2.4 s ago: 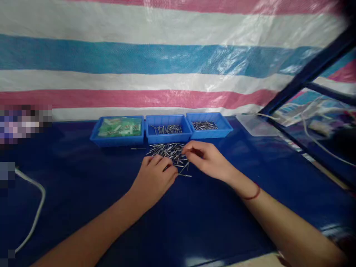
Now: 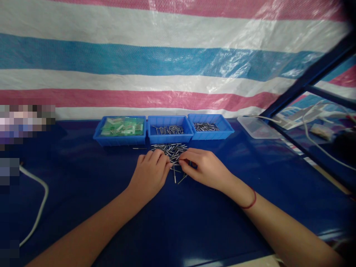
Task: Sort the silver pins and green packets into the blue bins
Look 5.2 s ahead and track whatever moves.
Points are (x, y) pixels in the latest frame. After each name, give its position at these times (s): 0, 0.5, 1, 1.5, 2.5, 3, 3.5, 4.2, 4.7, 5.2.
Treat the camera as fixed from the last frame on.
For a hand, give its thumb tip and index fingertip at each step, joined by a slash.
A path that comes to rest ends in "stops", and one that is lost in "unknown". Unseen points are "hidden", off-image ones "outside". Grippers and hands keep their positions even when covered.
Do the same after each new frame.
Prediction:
left hand: (169, 164)/(168, 165) (173, 162)/(170, 165) (173, 163)/(172, 164) (171, 162)/(171, 162) (170, 173)/(172, 170) (169, 162)/(168, 161) (172, 163)/(173, 164) (172, 163)/(171, 160) (173, 164)/(171, 160) (167, 172)/(177, 170)
right hand: (183, 163)/(180, 165) (178, 168)/(173, 167) (176, 168)/(173, 170) (179, 163)/(176, 165) (209, 127)/(200, 131) (180, 161)/(179, 156) (177, 164)/(175, 162) (180, 161)/(174, 159) (179, 163)/(174, 168) (214, 124)/(206, 130)

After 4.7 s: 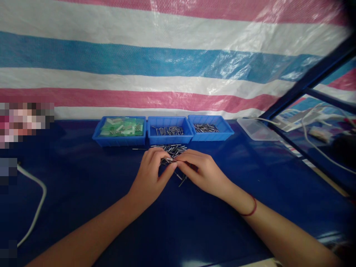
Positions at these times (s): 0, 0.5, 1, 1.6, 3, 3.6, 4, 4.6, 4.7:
silver pin: hidden hidden hidden (175, 163) (177, 160) (209, 127) hidden hidden hidden
left hand: (172, 165)/(170, 161) (166, 173)/(177, 171) (175, 172)/(178, 171) (172, 164)/(172, 157) (172, 163)/(173, 162) (169, 162)/(175, 160) (175, 175)/(176, 174) (172, 164)/(172, 163) (172, 164)/(171, 161)
right hand: (178, 165)/(173, 169) (214, 126)/(206, 131) (191, 144)/(187, 152) (177, 168)/(176, 173) (180, 163)/(181, 163) (213, 128)/(206, 132) (200, 138)/(195, 140) (178, 167)/(182, 175) (177, 170)/(181, 178)

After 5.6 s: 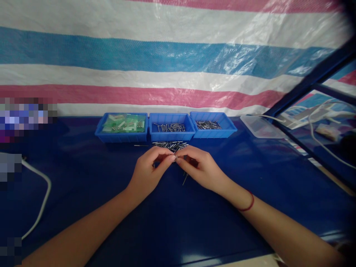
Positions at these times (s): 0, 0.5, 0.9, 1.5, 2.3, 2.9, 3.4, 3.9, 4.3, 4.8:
silver pin: (176, 156) (177, 153) (185, 143) hidden hidden hidden hidden hidden hidden hidden
silver pin: hidden hidden hidden hidden (178, 161) (177, 160) (178, 154) (180, 155) (208, 122) hidden
left hand: (172, 158)/(172, 158) (169, 155)/(170, 153) (167, 153)/(170, 149) (182, 180)/(186, 177) (174, 163)/(177, 155) (174, 160)/(175, 161) (170, 158)/(173, 156) (174, 160)/(176, 158) (178, 167)/(183, 163) (178, 172)/(183, 170)
right hand: (178, 161)/(174, 161) (181, 156)/(180, 154) (193, 142)/(194, 149) (202, 133)/(197, 137) (182, 164)/(178, 166) (178, 166)/(175, 168) (181, 158)/(179, 156) (185, 158)/(185, 156) (216, 124)/(208, 130) (199, 138)/(194, 140)

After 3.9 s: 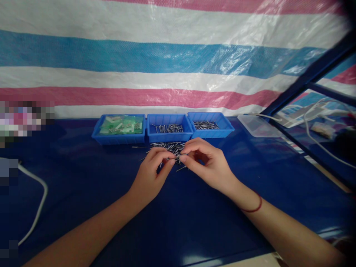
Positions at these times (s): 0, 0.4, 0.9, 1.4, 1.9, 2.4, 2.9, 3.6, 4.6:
silver pin: (178, 156) (205, 123) hidden hidden hidden hidden hidden hidden hidden
silver pin: hidden hidden hidden (175, 160) (174, 160) (175, 159) (177, 155) (179, 153) hidden
left hand: (172, 161)/(175, 159) (176, 168)/(181, 164) (176, 173)/(182, 171) (169, 164)/(177, 157) (173, 162)/(171, 152) (172, 160)/(173, 161) (170, 160)/(173, 159) (169, 159)/(171, 155) (166, 162)/(167, 162)
right hand: (182, 159)/(183, 157) (214, 124)/(205, 131) (197, 138)/(192, 141) (181, 162)/(178, 165) (177, 165)/(173, 168) (178, 164)/(173, 165) (181, 158)/(181, 156) (183, 152)/(184, 160) (188, 146)/(184, 147)

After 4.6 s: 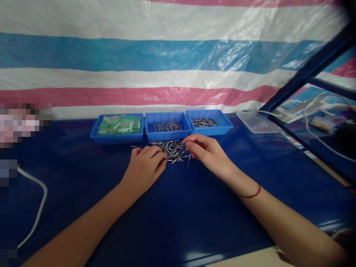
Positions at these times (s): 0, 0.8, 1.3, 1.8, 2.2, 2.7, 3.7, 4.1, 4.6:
silver pin: hidden (172, 157) (173, 160) (169, 158) (179, 139) hidden hidden hidden hidden
left hand: (165, 160)/(166, 160) (171, 162)/(170, 147) (173, 164)/(172, 159) (169, 160)/(168, 159) (171, 162)/(167, 154) (166, 160)/(166, 156) (168, 158)/(166, 148) (167, 157)/(167, 155) (167, 158)/(168, 159)
right hand: (187, 144)/(183, 145) (176, 158)/(173, 157) (177, 163)/(174, 163) (180, 160)/(176, 159) (183, 147)/(181, 149) (200, 129)/(196, 134) (174, 159)/(174, 164) (175, 157)/(174, 160) (173, 160)/(172, 163)

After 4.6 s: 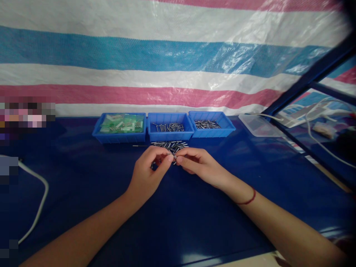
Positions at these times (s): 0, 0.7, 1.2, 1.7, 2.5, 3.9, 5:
silver pin: (174, 156) (179, 155) (191, 136) hidden hidden hidden hidden
silver pin: hidden hidden hidden hidden (174, 161) (176, 159) (191, 134)
left hand: (170, 158)/(170, 159) (173, 161)/(174, 161) (174, 162)/(173, 151) (167, 162)/(167, 160) (173, 159)/(172, 162) (174, 161)/(175, 161) (171, 159)/(173, 155)
right hand: (176, 160)/(175, 164) (183, 158)/(182, 157) (200, 135)/(200, 144) (200, 136)/(195, 137) (176, 166)/(175, 168) (176, 164)/(177, 166) (199, 132)/(195, 139)

